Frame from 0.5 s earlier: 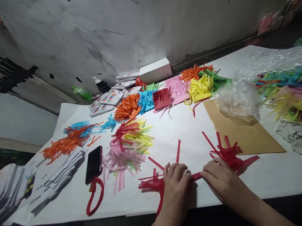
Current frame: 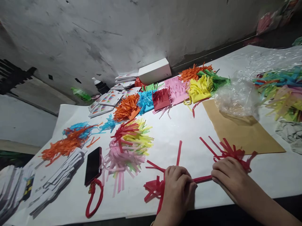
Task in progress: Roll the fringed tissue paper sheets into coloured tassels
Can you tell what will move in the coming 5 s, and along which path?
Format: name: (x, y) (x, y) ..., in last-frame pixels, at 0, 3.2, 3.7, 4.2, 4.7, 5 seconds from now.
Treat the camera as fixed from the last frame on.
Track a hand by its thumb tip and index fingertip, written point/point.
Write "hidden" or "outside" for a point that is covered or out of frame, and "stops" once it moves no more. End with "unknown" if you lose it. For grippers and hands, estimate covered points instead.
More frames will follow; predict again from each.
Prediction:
red fringed tissue tassel: (202, 180) hidden hidden (221, 208) (221, 201) (224, 200)
left hand: (191, 179)/(193, 184) (232, 140)/(226, 139) (206, 193)/(203, 186) (204, 208)/(200, 200) (210, 207)/(207, 203) (215, 211)/(212, 209)

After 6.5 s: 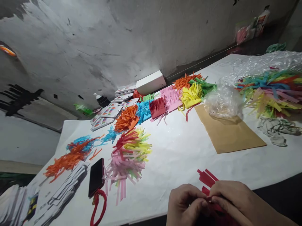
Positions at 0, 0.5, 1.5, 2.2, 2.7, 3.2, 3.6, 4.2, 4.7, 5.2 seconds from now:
red fringed tissue tassel: (210, 190) (209, 188) hidden (119, 148) stops
folded stack of blue fringed tissue: (143, 111) (143, 111) (143, 111) (143, 111) (142, 109) (136, 111) (173, 137) (186, 161) (187, 160) (184, 160)

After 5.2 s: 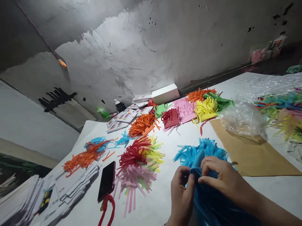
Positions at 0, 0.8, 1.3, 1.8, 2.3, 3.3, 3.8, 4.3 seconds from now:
folded stack of blue fringed tissue: (203, 176) (206, 176) (156, 157) (152, 113) (156, 121) stops
blue fringed tissue sheet: hidden hidden hidden hidden (221, 159) (238, 143) (207, 186) (217, 190)
left hand: (193, 172)/(194, 175) (191, 173)/(196, 173) (128, 141)/(128, 142) (144, 112)/(143, 111) (212, 172)/(202, 131) (199, 156)/(202, 144) (205, 212)/(211, 197) (205, 209)/(211, 201)
right hand: (201, 173)/(208, 179) (206, 158)/(198, 161) unknown

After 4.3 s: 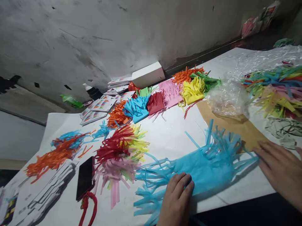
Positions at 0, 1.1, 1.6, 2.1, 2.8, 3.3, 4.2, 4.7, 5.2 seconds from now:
blue fringed tissue sheet: (201, 173) (200, 172) (200, 168) (194, 165) (198, 170) (194, 165) (198, 171) (195, 168) (192, 172)
left hand: (188, 193)/(194, 184) (197, 185)/(201, 182) (185, 177)/(191, 181) (183, 162)/(183, 166) (192, 177)/(194, 176) (182, 167)/(182, 172) (187, 177)/(190, 180) (183, 172)/(185, 175) (188, 172)/(191, 179)
right hand: (263, 157)/(253, 146) (220, 185)/(208, 183) (214, 169)/(209, 176) (209, 163)/(198, 159) (211, 170)/(203, 170) (205, 153)/(204, 155) (217, 168)/(208, 169) (206, 161)/(200, 164) (200, 171)/(200, 181)

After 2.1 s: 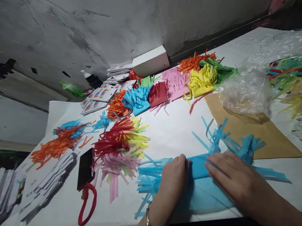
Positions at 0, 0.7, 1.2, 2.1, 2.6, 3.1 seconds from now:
blue fringed tissue sheet: (198, 167) (203, 174) (199, 167) (203, 175) (199, 171) (196, 176)
left hand: (186, 162)/(185, 166) (196, 182)/(198, 179) (184, 167)/(184, 172) (190, 180)/(194, 184) (185, 173)/(187, 177) (192, 175)/(194, 184)
right hand: (218, 170)/(204, 163) (220, 177)/(209, 175) (213, 156)/(211, 157) (227, 175)/(215, 174) (215, 167)/(207, 168) (206, 177)/(205, 186)

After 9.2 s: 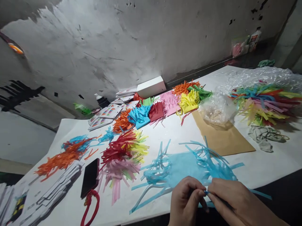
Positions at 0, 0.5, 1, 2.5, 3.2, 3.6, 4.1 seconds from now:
blue fringed tissue sheet: (207, 193) (205, 200) (203, 198) (155, 166) (124, 154) stops
blue fringed tissue sheet: (185, 168) (185, 168) (185, 168) (185, 168) (202, 189) (198, 186) (202, 187)
left hand: (201, 190)/(205, 194) (201, 199)/(204, 198) (197, 194)/(199, 196) (116, 171)/(117, 168) (186, 192)/(190, 193) (179, 175)/(179, 180) (189, 184)/(190, 179)
right hand: (209, 192)/(212, 207) (210, 199)/(208, 211) (208, 197)/(206, 207) (205, 184)/(199, 164) (209, 190)/(201, 187) (197, 163)/(196, 166) (200, 181)/(195, 186)

